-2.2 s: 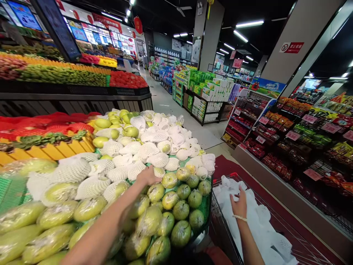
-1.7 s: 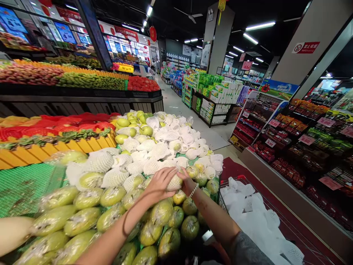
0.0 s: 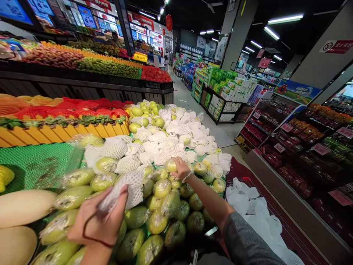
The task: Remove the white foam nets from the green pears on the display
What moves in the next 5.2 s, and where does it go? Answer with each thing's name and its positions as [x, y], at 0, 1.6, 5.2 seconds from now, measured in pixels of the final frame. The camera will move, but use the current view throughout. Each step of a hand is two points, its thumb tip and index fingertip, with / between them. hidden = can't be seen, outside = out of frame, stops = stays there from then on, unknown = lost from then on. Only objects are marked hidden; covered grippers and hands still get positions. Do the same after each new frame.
green pear: [172, 166] [188, 171] [188, 171]
green pear: [127, 164] [127, 164] [172, 174]
white foam net: [127, 163] [127, 163] [172, 179]
left hand: [123, 187]/[113, 186] [157, 158]/[150, 153] [177, 182]/[169, 162]
right hand: [168, 174]/[171, 161] [282, 247]/[282, 244] [205, 200]/[198, 191]

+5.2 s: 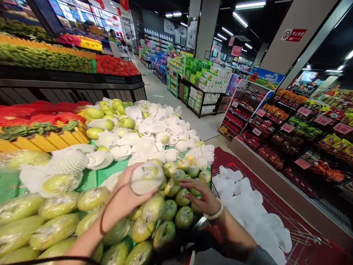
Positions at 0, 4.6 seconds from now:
left hand: [154, 183]/[141, 164] [119, 188]/[129, 175]
right hand: [185, 194]/[178, 187] [219, 217]/[220, 217]

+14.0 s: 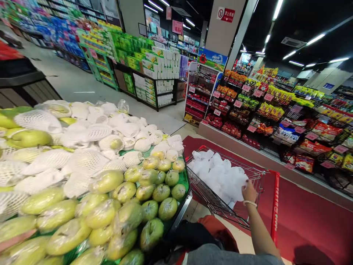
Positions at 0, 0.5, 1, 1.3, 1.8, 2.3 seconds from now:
green pear in white foam net: hidden hidden outside outside [50, 220] [117, 202]

